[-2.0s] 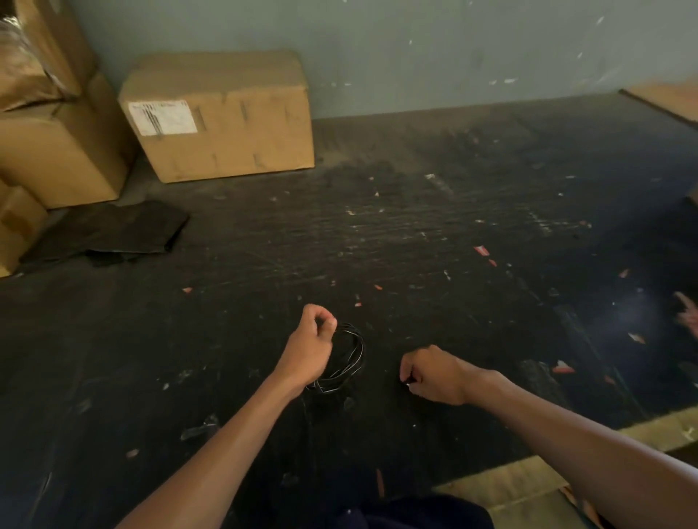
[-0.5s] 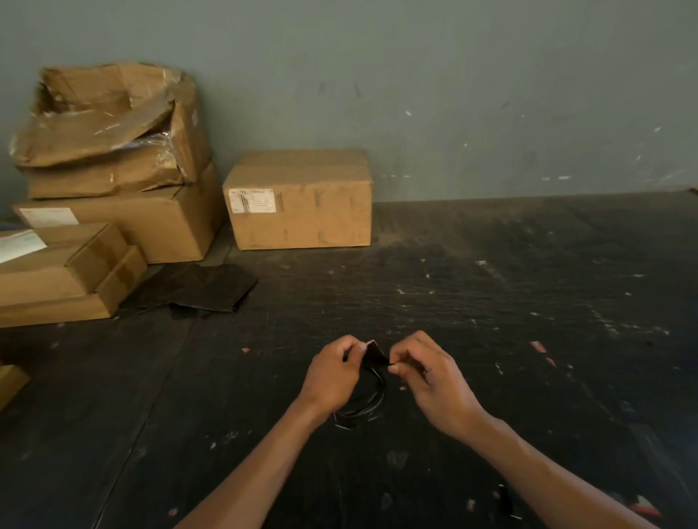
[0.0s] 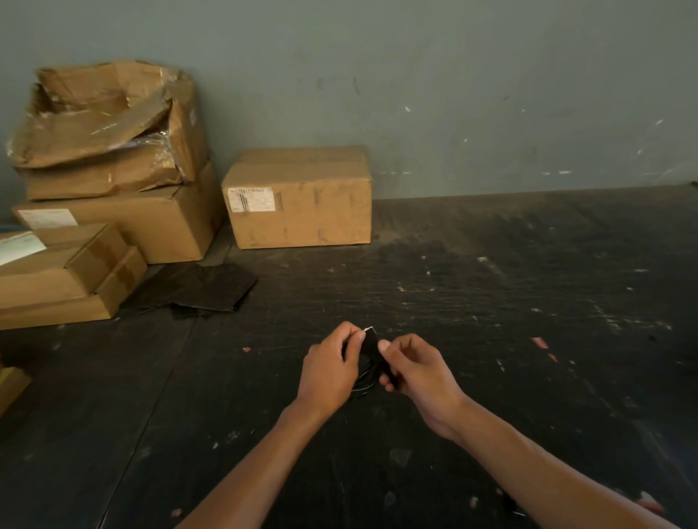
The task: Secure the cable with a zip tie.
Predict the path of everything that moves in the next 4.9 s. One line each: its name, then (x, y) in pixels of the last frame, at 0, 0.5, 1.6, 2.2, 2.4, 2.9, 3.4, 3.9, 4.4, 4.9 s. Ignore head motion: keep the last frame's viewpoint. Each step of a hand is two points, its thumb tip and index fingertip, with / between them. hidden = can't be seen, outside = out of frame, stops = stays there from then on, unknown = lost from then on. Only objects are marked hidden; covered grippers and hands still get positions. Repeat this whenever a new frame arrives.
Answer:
coiled black cable: (363, 374) (364, 362) (378, 353) (377, 357) (378, 371) (370, 379) (372, 374) (379, 381) (381, 358) (388, 352)
black strap tie with buckle: (372, 345) (383, 345) (375, 338) (375, 335) (373, 341) (367, 348) (376, 340) (384, 341) (407, 325) (423, 355)
left hand: (359, 334)/(367, 341) (351, 330)/(355, 326) (358, 345)/(369, 341) (356, 347)/(365, 345) (360, 352)/(369, 351) (353, 351)/(365, 355) (356, 347)/(370, 340) (363, 347)/(380, 343) (367, 357)/(373, 341) (360, 345)/(369, 338)
right hand: (382, 343)/(379, 353) (388, 355)/(382, 356) (365, 359)/(359, 359) (369, 364)/(360, 352) (376, 372)/(367, 358) (383, 369)/(381, 362) (386, 347)/(379, 335) (388, 340)/(388, 331) (408, 319)/(407, 319) (426, 355)/(418, 352)

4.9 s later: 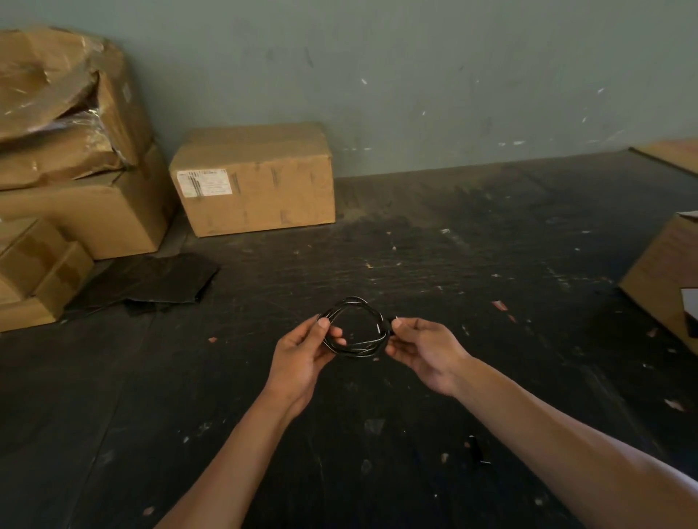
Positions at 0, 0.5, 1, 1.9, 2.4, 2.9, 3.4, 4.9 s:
coiled black cable: (356, 327) (351, 353) (336, 373) (352, 369) (342, 377) (323, 371) (339, 354) (343, 344)
black strap tie with buckle: (389, 326) (378, 374) (351, 395) hidden hidden hidden hidden hidden
black strap tie with buckle: (477, 449) (477, 449) (454, 438) (362, 337) (355, 349) (332, 338) (347, 340) (334, 312)
left hand: (326, 322)/(335, 315) (329, 337)/(335, 325) (318, 354)/(333, 346) (352, 332)/(365, 340) (351, 337)/(360, 347) (327, 329)/(337, 333) (333, 330)/(349, 324) (336, 332)/(333, 305)
right hand: (392, 327)/(385, 324) (444, 393)/(445, 389) (451, 431)/(444, 420) (365, 339)/(358, 322) (366, 343)/(359, 346) (353, 341)/(350, 340) (356, 349)/(346, 351) (350, 342)/(346, 333)

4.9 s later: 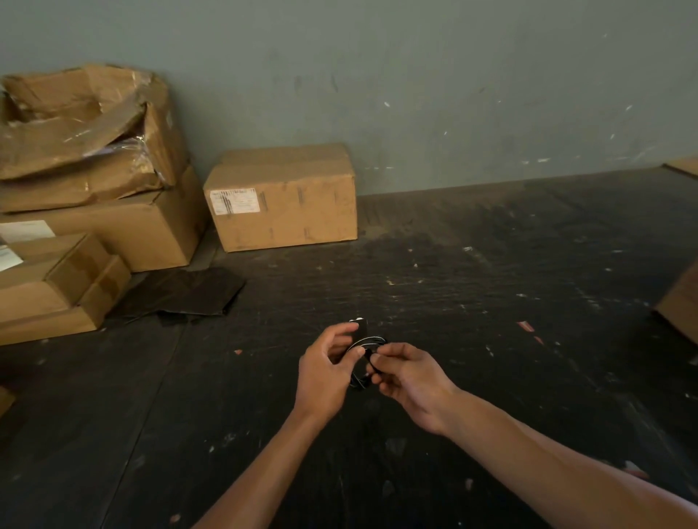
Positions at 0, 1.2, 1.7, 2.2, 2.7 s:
coiled black cable: (366, 361) (372, 389) (372, 375) (371, 364) (362, 378)
black strap tie with buckle: (360, 329) (381, 354) (386, 345) (400, 356) hidden
left hand: (359, 348)/(357, 322) (377, 375)/(377, 361) (375, 351)/(373, 338) (351, 365)/(347, 348) (340, 369)/(339, 354)
right hand: (373, 359)/(369, 350) (384, 359)/(378, 346) (391, 339)/(389, 339) (409, 353)/(394, 343) (390, 373)/(383, 358)

